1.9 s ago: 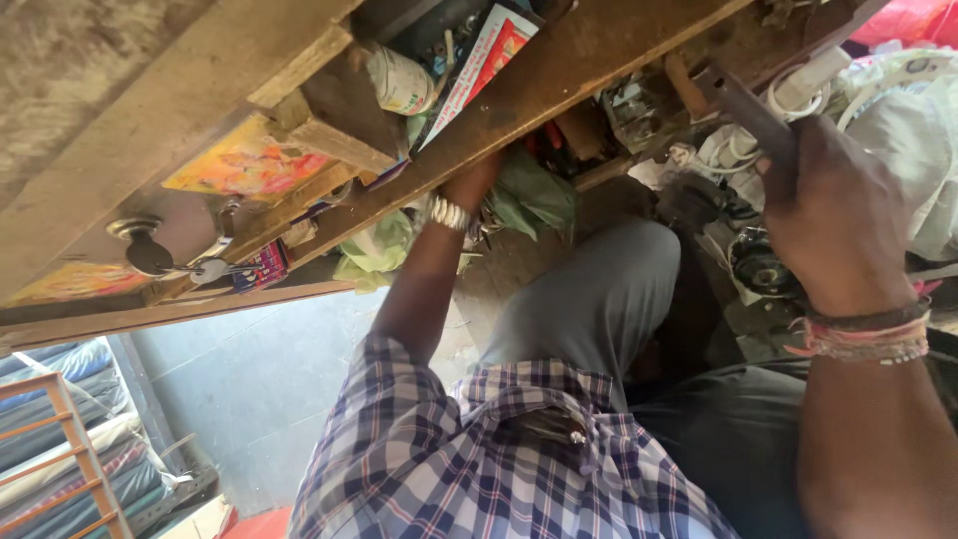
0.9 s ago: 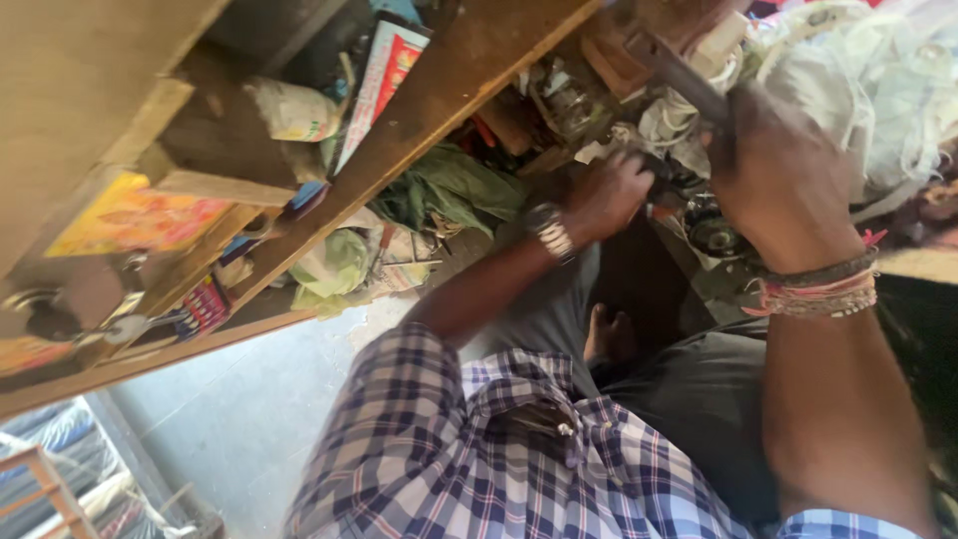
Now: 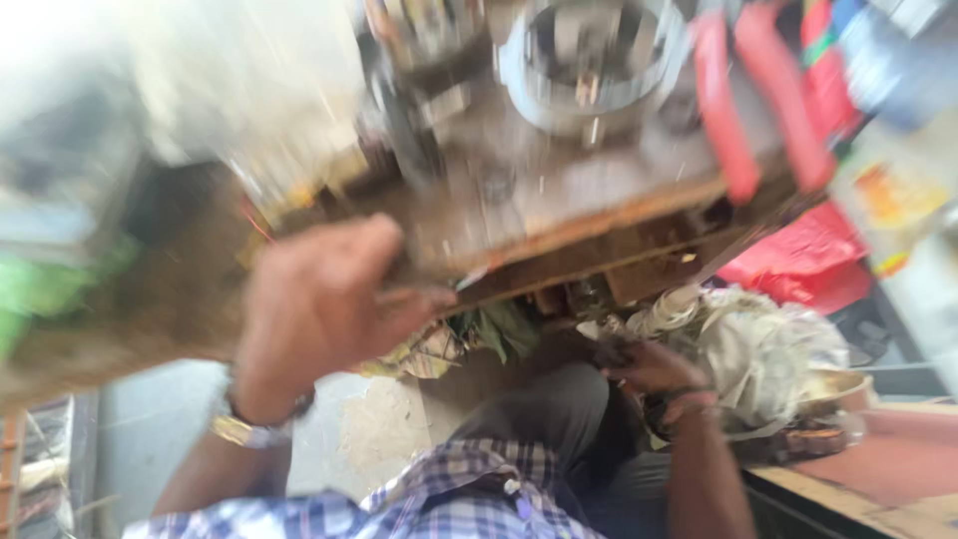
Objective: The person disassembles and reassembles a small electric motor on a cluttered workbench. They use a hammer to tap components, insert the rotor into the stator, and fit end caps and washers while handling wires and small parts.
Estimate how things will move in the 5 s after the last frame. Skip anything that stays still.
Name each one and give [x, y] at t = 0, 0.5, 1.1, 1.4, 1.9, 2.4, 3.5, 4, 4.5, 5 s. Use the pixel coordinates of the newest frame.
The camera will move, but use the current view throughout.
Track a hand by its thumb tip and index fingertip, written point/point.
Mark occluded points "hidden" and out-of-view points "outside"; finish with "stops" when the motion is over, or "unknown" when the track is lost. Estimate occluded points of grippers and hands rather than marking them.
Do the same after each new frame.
dark metal pipe: [611, 353] [594, 390] hidden hidden hidden hidden hidden hidden hidden hidden
left hand: [456, 287]/[382, 283] [424, 210]/[398, 197] [422, 109]/[401, 86] [382, 125]/[363, 109] [359, 250]/[374, 233] [311, 211]/[337, 203] [221, 89]/[196, 59] [223, 132]/[209, 103] [197, 96]/[214, 42] [178, 117]/[160, 88]
right hand: [604, 374]/[616, 367] [584, 407]/[606, 405] [574, 445]/[599, 435] [567, 444]/[596, 426] [562, 473]/[599, 436] outside/[664, 493] unknown

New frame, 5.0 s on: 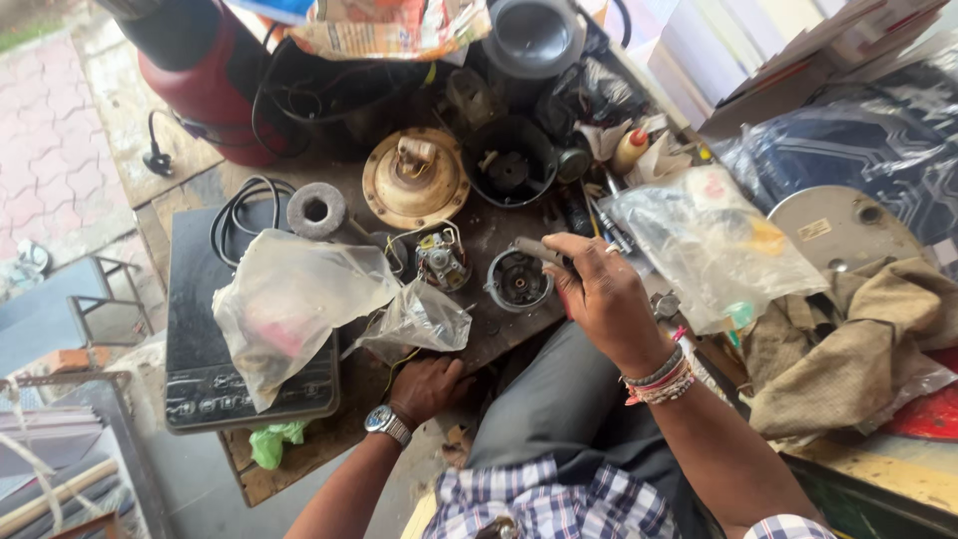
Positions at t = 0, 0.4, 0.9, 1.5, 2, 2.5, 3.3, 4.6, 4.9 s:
dark metal pipe: [542, 253] [553, 287] [492, 237] [522, 243] [522, 245] [522, 253] [522, 247] [531, 251] [540, 247]
ball-peen hammer: [681, 322] [681, 322] [682, 317] [684, 313] [679, 316] [590, 291] [576, 267] [629, 283] [677, 323]
left hand: [470, 382]/[455, 373] [503, 348]/[492, 325] [512, 241]/[501, 223] [532, 251]/[523, 229] [536, 250]/[526, 230] [534, 254]/[529, 231] [537, 252]/[532, 229] [540, 255]/[535, 229] [544, 254]/[541, 230]
right hand: [546, 268]/[554, 238] [543, 283]/[545, 252] [632, 274]/[641, 258] [692, 348]/[707, 312] [680, 337]/[694, 310] [606, 315]/[611, 261] [595, 296]/[600, 236] [641, 313]/[642, 258] [677, 343]/[683, 308]

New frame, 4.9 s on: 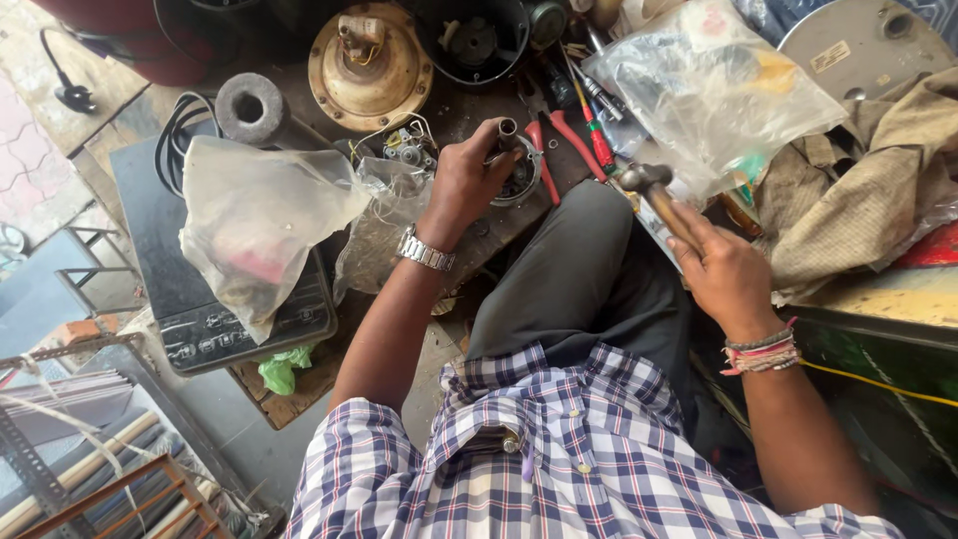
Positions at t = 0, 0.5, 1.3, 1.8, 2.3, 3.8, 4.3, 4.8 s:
dark metal pipe: [504, 138] [475, 127] [586, 76] [578, 96] stops
ball-peen hammer: [668, 213] [689, 214] stops
round metal motor end cap: [516, 172] [516, 172] [516, 172] [503, 173] [503, 188] [499, 183] stops
left hand: [518, 154]/[511, 126] [504, 140]/[489, 123] [497, 287]/[497, 266] [517, 250]/[508, 223] [508, 181]/[502, 161] [506, 175]/[499, 157] stops
right hand: [671, 240]/[677, 200] [664, 268]/[669, 236] [607, 126]/[603, 89] [515, 215]/[512, 132] [497, 216]/[524, 168] [496, 219]/[519, 157] [496, 222]/[513, 157] [505, 218]/[519, 147]

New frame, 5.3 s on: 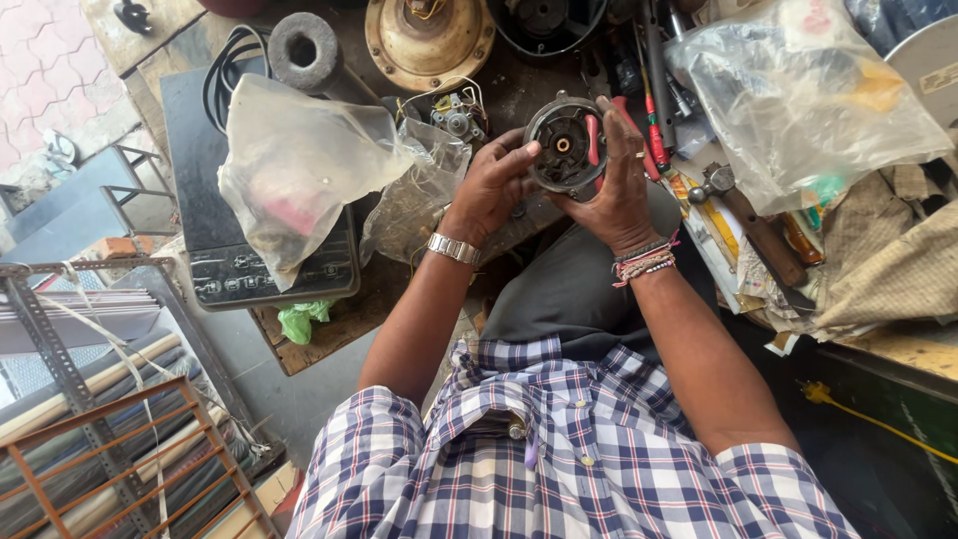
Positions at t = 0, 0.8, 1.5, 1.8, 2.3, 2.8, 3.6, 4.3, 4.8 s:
round metal motor end cap: [566, 145] [566, 148] [604, 151] [588, 152] [581, 156] [582, 152] [558, 162] [539, 169] [539, 169]
large plastic bag with pink item: [304, 168] [304, 168] [304, 168] [294, 174] [165, 156] [232, 143] [217, 140] stops
small clear plastic bag: [416, 192] [416, 192] [416, 192] [416, 162] [242, 167] [338, 144] [323, 155] stops
left hand: [533, 144]/[547, 128] [535, 147]/[544, 131] [544, 187]/[515, 134] [402, 189]/[361, 163] [90, 147]/[91, 139] [316, 126]/[278, 90] [438, 238]/[420, 208] [445, 246]/[426, 204] [464, 244]/[451, 202]
right hand: [544, 192]/[611, 114] [544, 194]/[607, 119] [635, 145]/[601, 122] [615, 152]/[596, 131] [607, 154]/[592, 136] [618, 157]/[595, 130] [566, 156]/[580, 132] [555, 201]/[555, 169] [525, 222]/[524, 189]

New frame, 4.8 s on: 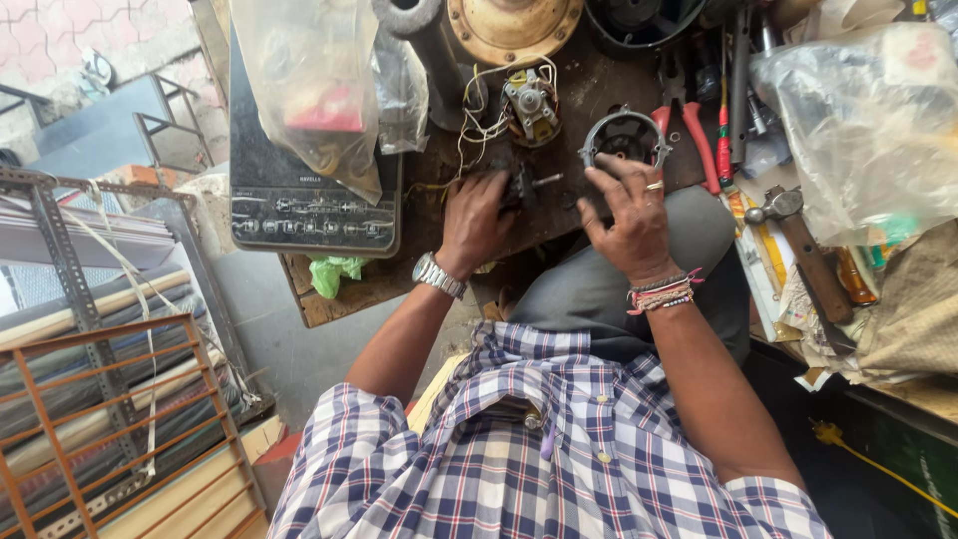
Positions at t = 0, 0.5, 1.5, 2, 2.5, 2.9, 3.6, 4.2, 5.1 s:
motor rotor with fan: [518, 186] [631, 178] [657, 179] [645, 178] [658, 172] [659, 171] [647, 160] [623, 163] [574, 151]
left hand: [510, 214]/[506, 169] [603, 206]/[619, 152] [525, 238]/[523, 224] [532, 165]/[499, 132] [518, 145]/[487, 118] [540, 144]/[501, 66] [538, 148]/[483, 80] [601, 198]/[583, 155] [580, 149]/[574, 138]
right hand: [582, 200]/[590, 165] [646, 187]/[637, 155] [714, 187]/[641, 161] [711, 185]/[638, 159] [715, 184]/[645, 155] [718, 183]/[646, 155] [704, 174]/[639, 154] [678, 175]/[626, 161] [758, 119]/[801, 73]

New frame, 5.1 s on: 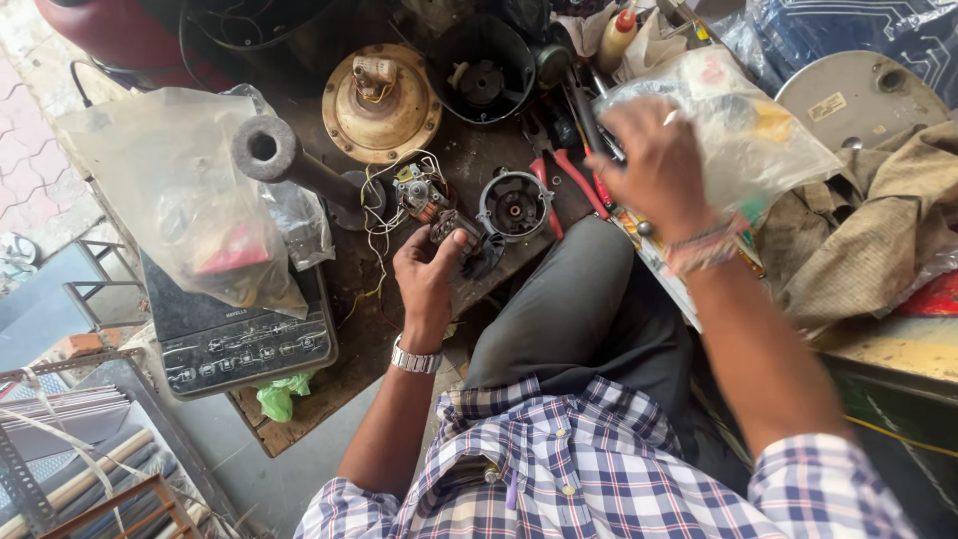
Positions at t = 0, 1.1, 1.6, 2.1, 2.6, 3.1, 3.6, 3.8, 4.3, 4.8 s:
left hand: [459, 235]/[455, 225] [450, 235]/[446, 228] [443, 240]/[438, 234] [446, 237]/[442, 230] [444, 239]/[442, 231] stops
right hand: [598, 167]/[613, 127] [654, 60]/[680, 17] [674, 68]/[661, 54] [652, 68]/outside [721, 12]/outside [695, 47]/[687, 40] [698, 55]/[687, 44] [696, 53]/[692, 38] [685, 42]/[683, 34] [675, 39]/[672, 30]

